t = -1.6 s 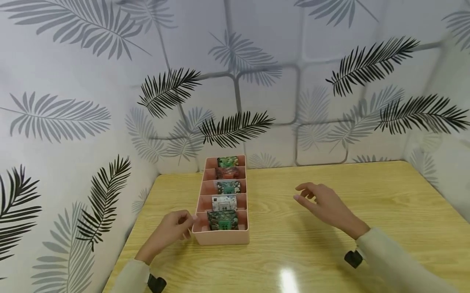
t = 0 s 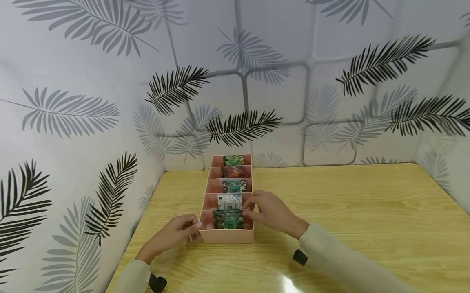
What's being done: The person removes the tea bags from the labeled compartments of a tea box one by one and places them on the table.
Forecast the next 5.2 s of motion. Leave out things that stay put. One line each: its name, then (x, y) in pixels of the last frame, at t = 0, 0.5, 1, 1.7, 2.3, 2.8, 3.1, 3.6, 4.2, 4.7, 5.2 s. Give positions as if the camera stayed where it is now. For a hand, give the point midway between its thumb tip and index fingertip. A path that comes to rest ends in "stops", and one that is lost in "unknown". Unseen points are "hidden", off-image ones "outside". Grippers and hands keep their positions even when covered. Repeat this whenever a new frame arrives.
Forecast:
dark green tea bag: (229, 221) (229, 221) (227, 221) (228, 220) (234, 210) (241, 201) (247, 192) (259, 185) (271, 177) (274, 176) (275, 177)
left hand: (205, 222) (204, 222) (204, 222) (204, 223) (205, 222) (204, 222) (205, 222) (206, 208) stops
right hand: (244, 208) (242, 214) (239, 214) (237, 209) (245, 194) (251, 186) (257, 179) (269, 173) (279, 166) stops

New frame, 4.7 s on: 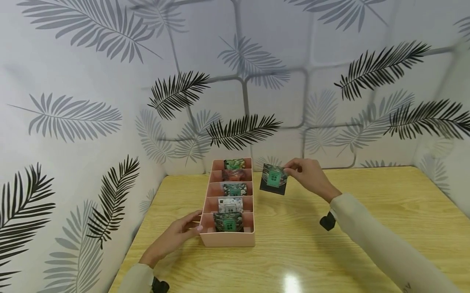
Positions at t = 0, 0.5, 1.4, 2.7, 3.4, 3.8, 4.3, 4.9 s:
right hand: (281, 168) (282, 169) (277, 172) (273, 173) (275, 170) (271, 172) (257, 184) (245, 202)

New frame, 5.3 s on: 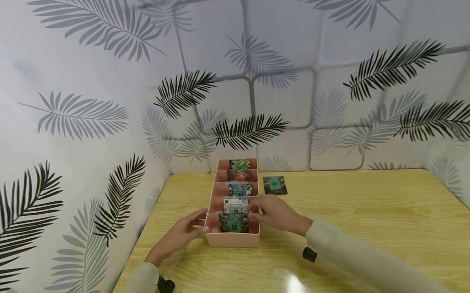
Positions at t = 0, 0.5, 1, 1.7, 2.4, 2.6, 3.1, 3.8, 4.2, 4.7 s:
dark green tea bag: (234, 223) (234, 223) (234, 224) (236, 224) (243, 217) (244, 210) (250, 196) (271, 187) (283, 183) (294, 182)
right hand: (247, 209) (246, 212) (246, 217) (244, 212) (250, 200) (253, 196) (261, 182) (279, 175) (291, 171) (300, 170)

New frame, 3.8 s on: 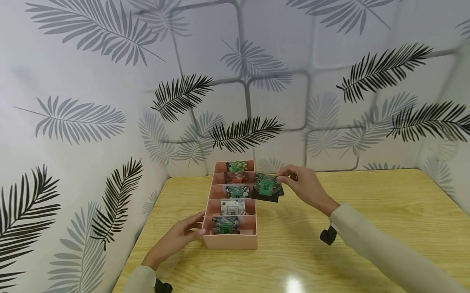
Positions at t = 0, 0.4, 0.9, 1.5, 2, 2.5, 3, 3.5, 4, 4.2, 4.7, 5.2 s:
dark green tea bag: (267, 188) (279, 184) (289, 182) (294, 184) (297, 184) stops
right hand: (275, 176) (287, 172) (296, 171) (299, 172) (301, 171) (301, 172) (300, 174) (302, 170) (296, 170) (290, 172) (270, 182) (252, 195)

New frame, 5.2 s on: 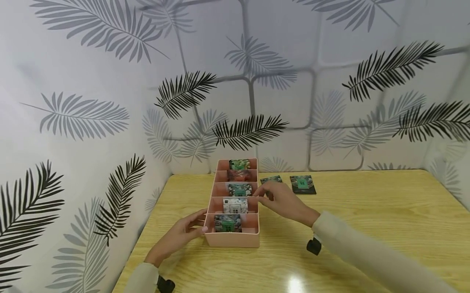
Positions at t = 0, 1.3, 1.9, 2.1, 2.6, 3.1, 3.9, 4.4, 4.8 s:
dark green tea bag: (228, 224) (228, 224) (228, 224) (228, 224) (222, 224) (221, 225) (236, 212) (248, 205) (261, 200)
right hand: (255, 194) (237, 213) (237, 213) (237, 212) (232, 216) (230, 215) (245, 195) (258, 189) (270, 184)

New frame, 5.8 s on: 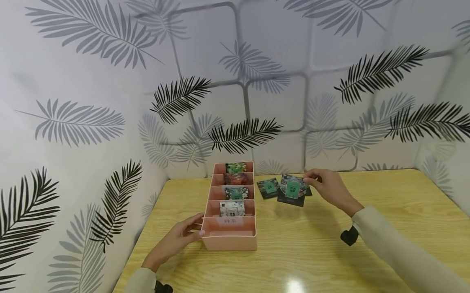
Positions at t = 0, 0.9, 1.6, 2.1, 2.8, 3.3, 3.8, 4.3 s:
dark green tea bag: (292, 190) (321, 190) (326, 187) stops
right hand: (299, 177) (325, 176) (327, 174) (327, 174) (329, 173) (313, 170) (293, 174) (266, 184)

